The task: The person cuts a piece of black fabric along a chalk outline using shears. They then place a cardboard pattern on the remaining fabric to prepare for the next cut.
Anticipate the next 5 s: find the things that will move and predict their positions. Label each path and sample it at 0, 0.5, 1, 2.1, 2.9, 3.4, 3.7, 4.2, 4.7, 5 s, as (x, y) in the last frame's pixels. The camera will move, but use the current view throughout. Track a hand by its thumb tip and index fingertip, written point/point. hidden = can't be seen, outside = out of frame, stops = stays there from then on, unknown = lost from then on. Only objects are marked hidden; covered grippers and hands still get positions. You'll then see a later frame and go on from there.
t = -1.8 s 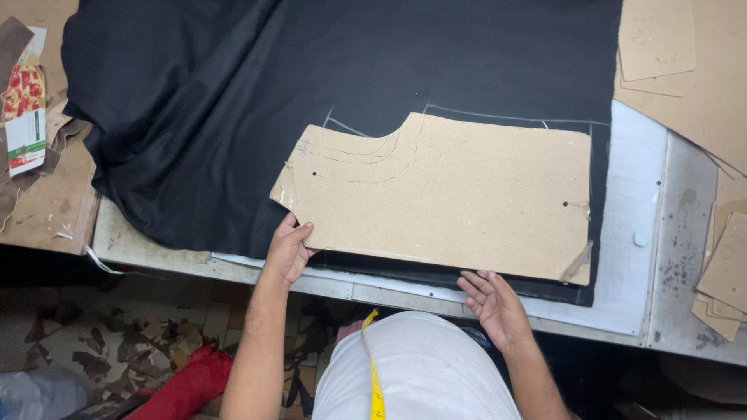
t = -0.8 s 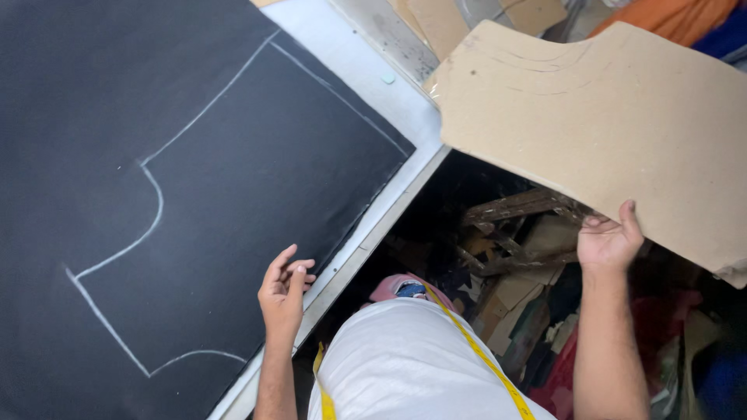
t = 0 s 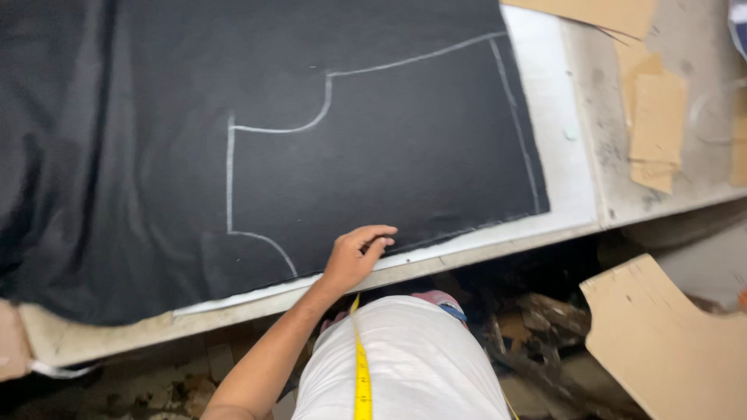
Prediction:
large cardboard bodice pattern: (694, 356) hidden hidden (737, 400) stops
black fabric with chalk outline: (268, 134) (268, 134) (268, 134) (347, 129) (347, 129) (283, 111) stops
stack of small cardboard pattern pieces: (654, 117) (654, 117) (654, 117) (654, 117) (654, 117) (654, 117) (654, 117) (654, 117) (698, 143) (700, 139)
left hand: (385, 240)/(393, 230) (372, 229)/(379, 212) (298, 234)/(284, 222) (326, 253)/(328, 245) (375, 245)/(374, 235) (402, 229)/(392, 196) (412, 227)/(404, 196) (422, 234)/(415, 207) stops
right hand: (716, 384)/(699, 376) (464, 167)/(470, 140) (442, 161)/(449, 135) (585, 200)/(593, 193) (568, 195)/(572, 185) outside unknown

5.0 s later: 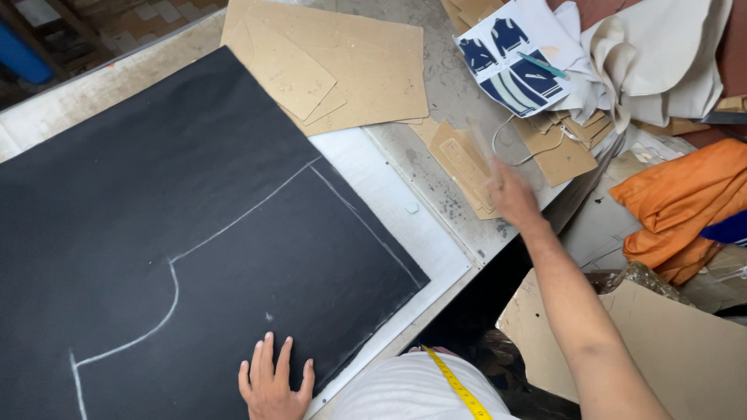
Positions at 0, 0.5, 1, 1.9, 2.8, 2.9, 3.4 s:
stack of small cardboard pattern pieces: (473, 163) (467, 175) (498, 169) (502, 164) (498, 163) (495, 159) (529, 107)
wide tapered cardboard pattern: (344, 68) (344, 68) (344, 68) (371, 58) (366, 74) stops
left hand: (309, 361)/(288, 340) (315, 364)/(295, 342) (321, 367)/(301, 344) (322, 369)/(302, 347) (318, 369)/(298, 352) (317, 370)/(298, 353) (322, 366)/(303, 345)
right hand: (491, 186)/(497, 164) (478, 186)/(489, 177) (515, 174)/(521, 158) (416, 76)/(408, 80) (515, 157)/(542, 138) (498, 168)/(521, 146) (545, 121)/(537, 120)

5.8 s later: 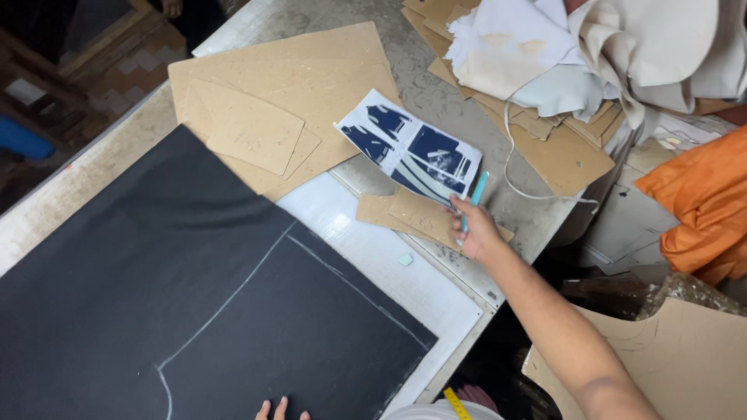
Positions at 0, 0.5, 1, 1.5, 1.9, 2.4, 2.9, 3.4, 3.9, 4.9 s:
printed jacket design sheet: (411, 148) (465, 122) (450, 122) (456, 106) (445, 121) (440, 122) (440, 122) (440, 122) hidden hidden
teal utility knife: (475, 196) (509, 176) (487, 180) (491, 159) (490, 169) (460, 177) (460, 177) (460, 177) hidden hidden
right hand: (458, 196)/(459, 197) (487, 172)/(487, 172) (465, 175)/(462, 172) (468, 154)/(467, 150) (468, 174)/(494, 155) (454, 214)/(452, 195) (374, 357)/(366, 358) (379, 346)/(372, 344) (392, 337)/(383, 337) (399, 340)/(392, 340)

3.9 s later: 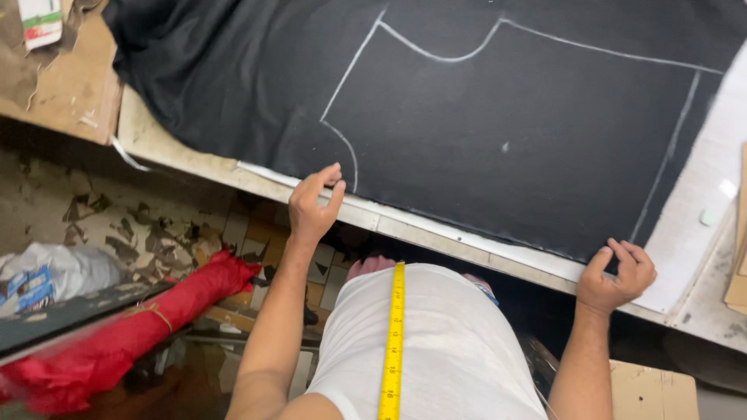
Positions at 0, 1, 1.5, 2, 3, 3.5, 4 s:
black fabric with chalk outline: (432, 87) (432, 87) (432, 87) (432, 87) (432, 87) (432, 87) (377, 121)
black-handled tailor shears: hidden hidden (151, 344) (151, 344) (330, 258) (380, 266) (382, 273)
left hand: (341, 181)/(336, 165) (376, 178)/(367, 188) (393, 193)/(387, 182) (213, 179)/(119, 187) (265, 227)/(281, 235) (324, 197)/(352, 212) (318, 201)/(315, 195)
right hand: (608, 257)/(606, 248) (610, 265)/(608, 258) (613, 252)/(617, 243) (496, 221)/(494, 209) (438, 224)/(421, 212) (375, 306)/(379, 299) (366, 290)/(361, 308)

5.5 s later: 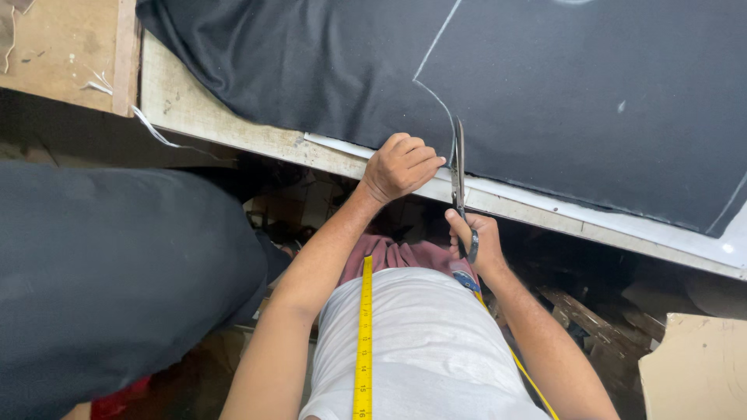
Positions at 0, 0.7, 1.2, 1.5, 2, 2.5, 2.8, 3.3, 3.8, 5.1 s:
black fabric with chalk outline: (479, 82) (488, 72) (497, 71) (498, 61) (505, 59) (499, 52) (480, 33) (472, 49) (440, 58) (431, 57)
black-handled tailor shears: (459, 192) (464, 163) (479, 154) (485, 153) (476, 128) (473, 128) (458, 177) (410, 151) (388, 148) (411, 94)
left hand: (438, 163)/(441, 160) (437, 160)/(433, 159) (431, 161)/(431, 160) (428, 161)/(427, 161) (426, 165)/(424, 162) (416, 163)/(417, 158) (326, 99)/(317, 81) (386, 111)/(397, 92) (380, 124)/(398, 108) (367, 114)/(384, 97)
right hand: (450, 212)/(452, 236) (469, 173)/(464, 203) (474, 178)/(493, 199) (488, 160)/(504, 188) (481, 154)/(506, 169) (481, 153)/(508, 171) (475, 180)/(480, 214) (415, 155)/(389, 185) (382, 143)/(355, 165) (408, 93)/(372, 121)

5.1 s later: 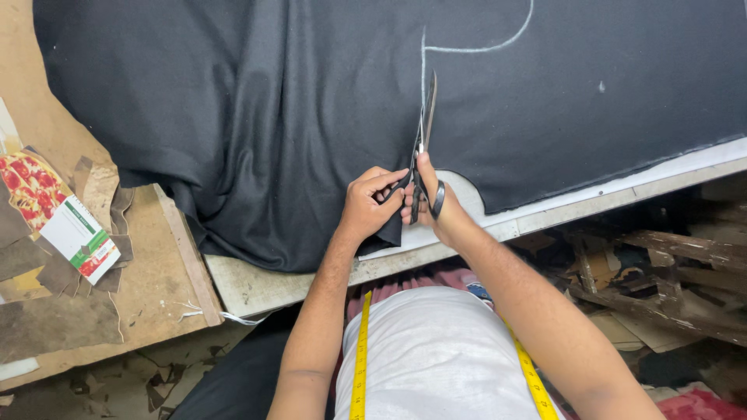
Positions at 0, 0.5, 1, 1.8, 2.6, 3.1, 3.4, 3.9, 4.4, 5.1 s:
black fabric with chalk outline: (397, 93) (399, 93) (399, 89) (390, 86) (363, 47) (363, 47) (564, 27) (562, 38) outside outside
black-handled tailor shears: (420, 146) (422, 126) (422, 116) (418, 121) (666, 229) (727, 210) (723, 172) (731, 153) (737, 150) (727, 151)
left hand: (403, 190)/(407, 169) (400, 191)/(403, 170) (397, 191)/(400, 171) (390, 188)/(394, 169) (602, 145)/(613, 130) (734, 124)/(738, 116) (740, 126)/(746, 111) (734, 124)/(746, 114) outside (746, 124)/outside
right hand: (425, 155)/(409, 191) (428, 134)/(410, 171) (426, 126)/(408, 165) (409, 134)/(404, 166) (659, 250)/(658, 266) (739, 229)/(727, 249) (734, 192)/(717, 210) (736, 166)/(726, 188) (737, 166)/(736, 186) (731, 168)/(726, 188)

